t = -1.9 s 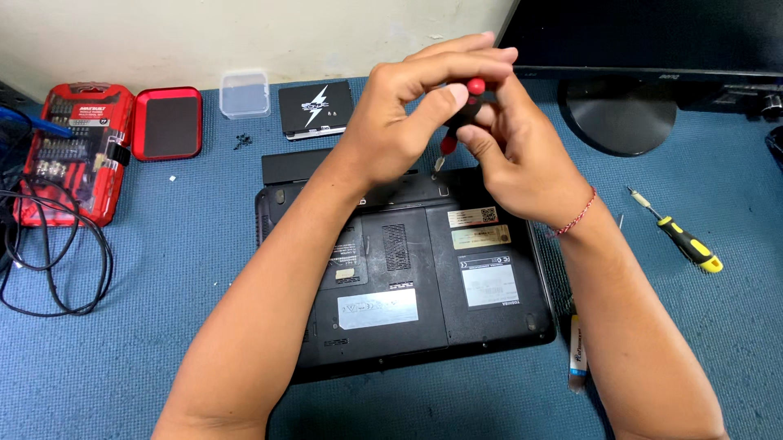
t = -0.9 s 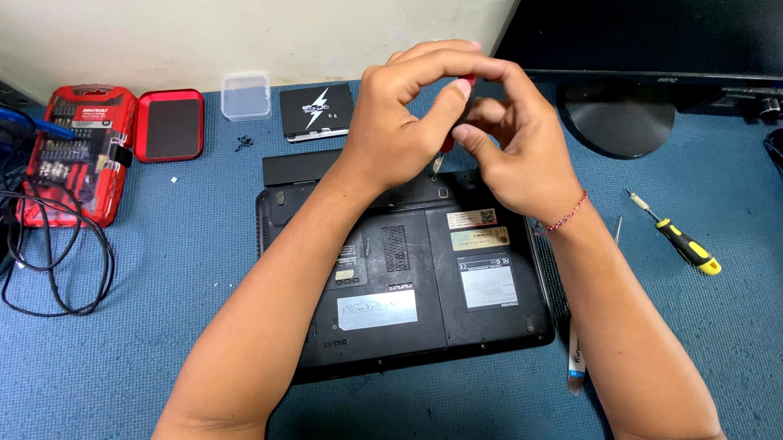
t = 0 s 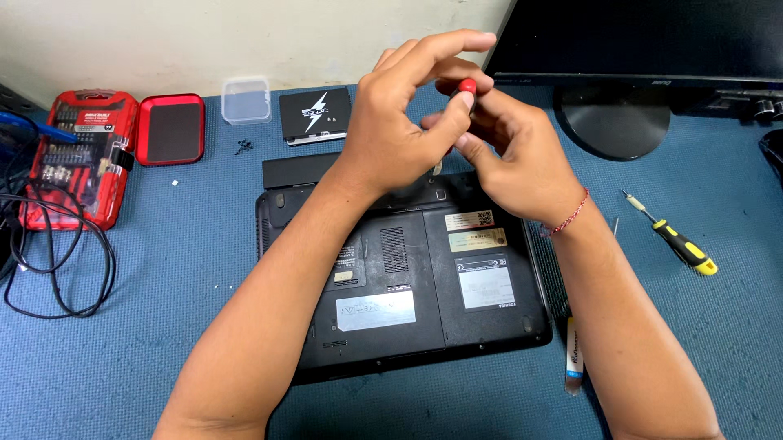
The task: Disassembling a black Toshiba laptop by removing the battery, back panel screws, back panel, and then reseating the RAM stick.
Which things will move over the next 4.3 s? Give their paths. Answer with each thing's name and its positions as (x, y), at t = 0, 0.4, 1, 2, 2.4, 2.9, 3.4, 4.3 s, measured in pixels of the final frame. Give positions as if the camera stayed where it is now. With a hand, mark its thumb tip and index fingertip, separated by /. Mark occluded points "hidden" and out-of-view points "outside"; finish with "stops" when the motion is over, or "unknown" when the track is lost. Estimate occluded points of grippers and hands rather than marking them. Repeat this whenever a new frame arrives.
red and black screwdriver: (455, 122) (448, 123) (457, 125) (592, 27) (635, 8) (618, 18) (575, 40) (383, 118)
left hand: (460, 94)/(486, 44) (508, 127)/(484, 56) (473, 91)/(486, 82) (452, 116)/(475, 95) (481, 105)/(473, 103) (466, 80)/(463, 75) (459, 76)/(462, 55) (387, 89)/(397, 79)
right hand: (453, 137)/(444, 109) (455, 144)/(447, 122) (447, 145)/(438, 111) (552, 56)/outside (604, 27)/outside (590, 34)/outside (540, 58)/(580, 6) (380, 133)/(395, 89)

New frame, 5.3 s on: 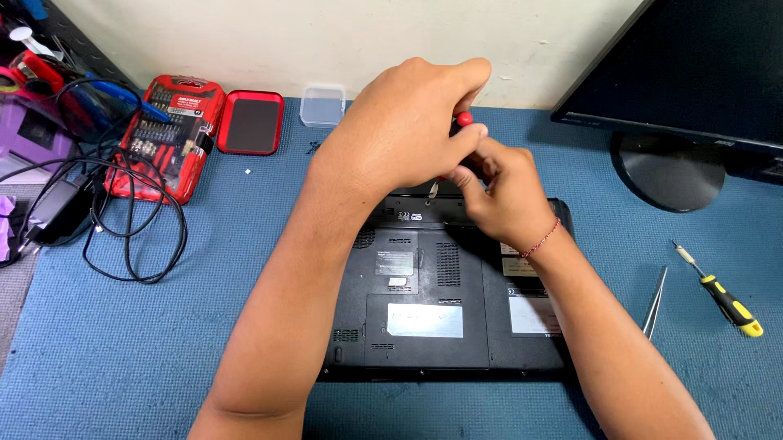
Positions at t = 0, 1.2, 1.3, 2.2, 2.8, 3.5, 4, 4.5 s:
left hand: (474, 133)/(450, 118) (466, 128)/(445, 117) (476, 127)/(436, 117) (494, 118)/(445, 112) (438, 140)/(446, 144) (449, 128)/(465, 129) (466, 128)/(463, 100) (508, 129)/(435, 111)
right hand: (448, 171)/(457, 170) (423, 184)/(440, 137) (421, 186)/(447, 149) (432, 182)/(448, 156) (463, 165)/(466, 137) (452, 170)/(443, 147) (448, 168)/(449, 163) (434, 182)/(444, 177)

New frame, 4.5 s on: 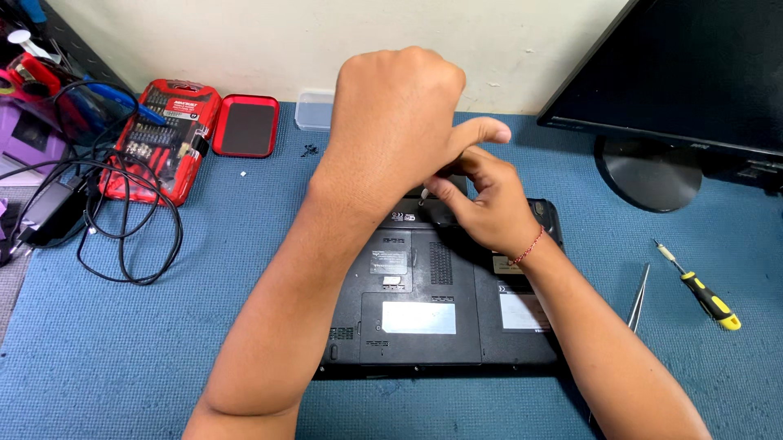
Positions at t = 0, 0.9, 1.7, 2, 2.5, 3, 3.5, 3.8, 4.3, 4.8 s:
red and black screwdriver: (445, 165) (611, 73) (592, 86) (586, 87) (628, 108) (547, 164) (530, 171) (508, 174) (506, 169) (520, 168)
left hand: (497, 131)/(428, 114) (466, 102)/(447, 112) (494, 126)/(492, 110) (497, 124)/(487, 121) (538, 169)/(537, 144) (458, 185)/(459, 169) (458, 183)/(457, 168) (524, 125)/(543, 108) (535, 142)/(545, 138) (576, 148)/(533, 137)
right hand: (427, 183)/(436, 178) (595, 82)/(610, 55) (568, 99)/(585, 70) (569, 93)/(582, 72) (596, 114)/(628, 102) (528, 170)/(540, 157) (512, 177)/(525, 168) (473, 201)/(514, 199) (469, 202)/(504, 178) (515, 179)/(511, 159)

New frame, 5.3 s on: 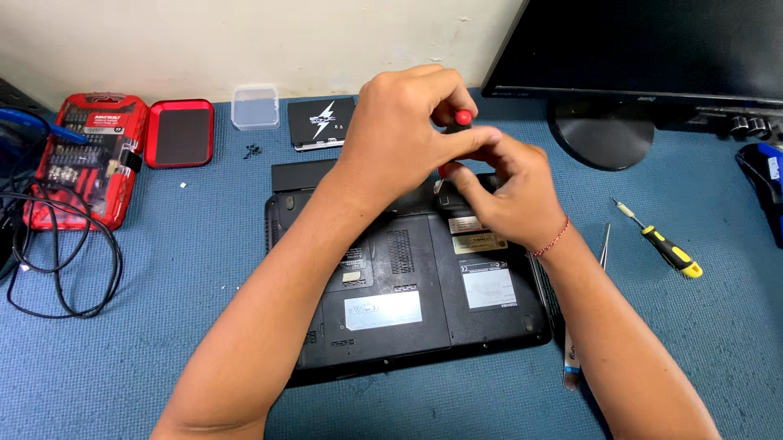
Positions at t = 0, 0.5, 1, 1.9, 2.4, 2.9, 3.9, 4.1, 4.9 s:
red and black screwdriver: (451, 149) (462, 148) (452, 154) (455, 160) (453, 161) (453, 159) (452, 158) (452, 160) (478, 146)
left hand: (491, 137)/(469, 127) (495, 95)/(454, 102) (483, 134)/(467, 129) (490, 141)/(496, 135) (525, 141)/(445, 126) (484, 132)/(486, 125) (473, 128)/(477, 122) (480, 134)/(462, 131) (513, 121)/(452, 118)
right hand: (452, 166)/(448, 160) (457, 156)/(459, 125) (430, 182)/(448, 113) (468, 160)/(464, 164) (458, 168)/(461, 142) (466, 152)/(463, 162) (456, 163)/(444, 148) (417, 195)/(444, 159) (472, 150)/(466, 131)

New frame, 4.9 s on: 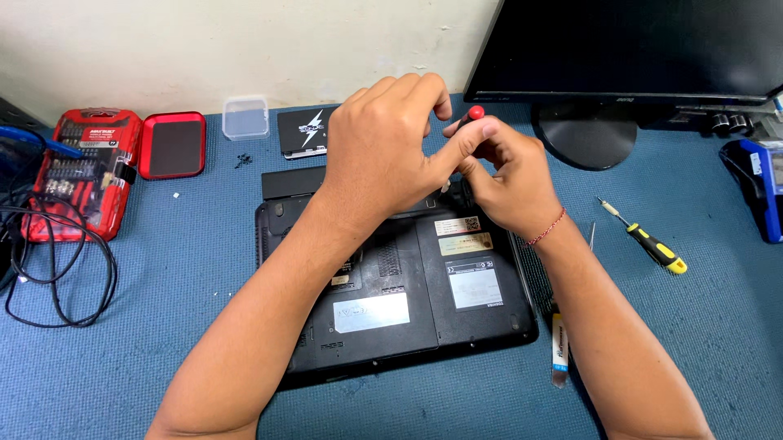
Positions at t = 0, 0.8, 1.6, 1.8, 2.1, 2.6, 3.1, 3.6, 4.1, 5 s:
red and black screwdriver: (461, 148) (456, 164) (453, 157) (457, 164) (446, 168) (457, 148) (452, 160) (458, 160) (451, 163) (451, 165)
left hand: (490, 123)/(433, 122) (481, 141)/(491, 134) (456, 136)/(498, 105) (473, 136)/(490, 124) (501, 148)/(447, 140) (461, 120)/(491, 84) (489, 139)/(445, 137) (471, 131)/(491, 127) (501, 156)/(447, 138) (492, 149)/(440, 137)
right hand: (457, 153)/(451, 134) (452, 165)/(458, 156) (456, 158)/(451, 154) (462, 161)/(463, 168) (431, 181)/(452, 169) (453, 162)/(453, 114) (443, 174)/(452, 143) (459, 168)/(454, 147) (442, 175)/(455, 152) (452, 173)/(453, 147)

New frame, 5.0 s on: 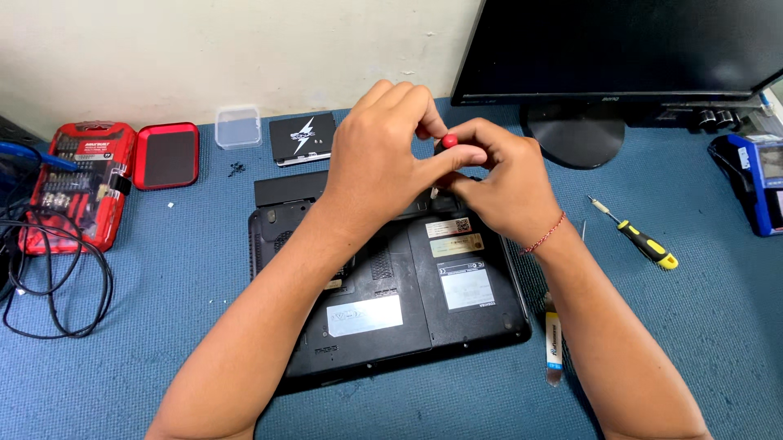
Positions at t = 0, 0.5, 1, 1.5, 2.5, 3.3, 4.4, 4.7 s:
red and black screwdriver: (442, 167) (444, 165) (456, 167) (551, 176) (528, 211) stops
flat metal pry tool with white and blue label: (553, 339) (553, 339) (553, 339) (553, 339) (553, 339) (578, 336) (302, 259) (290, 253)
left hand: (480, 151)/(428, 140) (471, 147)/(477, 136) (425, 200)/(395, 126) (315, 237)/(295, 211) (313, 243)/(324, 226) (338, 243)/(340, 223) (284, 236)/(298, 224) (275, 237)/(289, 223)
right hand: (443, 175)/(442, 150) (445, 173)/(439, 159) (456, 185)/(460, 155) (553, 207)/(548, 200) (474, 248)/(471, 231) (556, 313)/(574, 294) (306, 305)/(307, 318) (313, 303)/(311, 315)

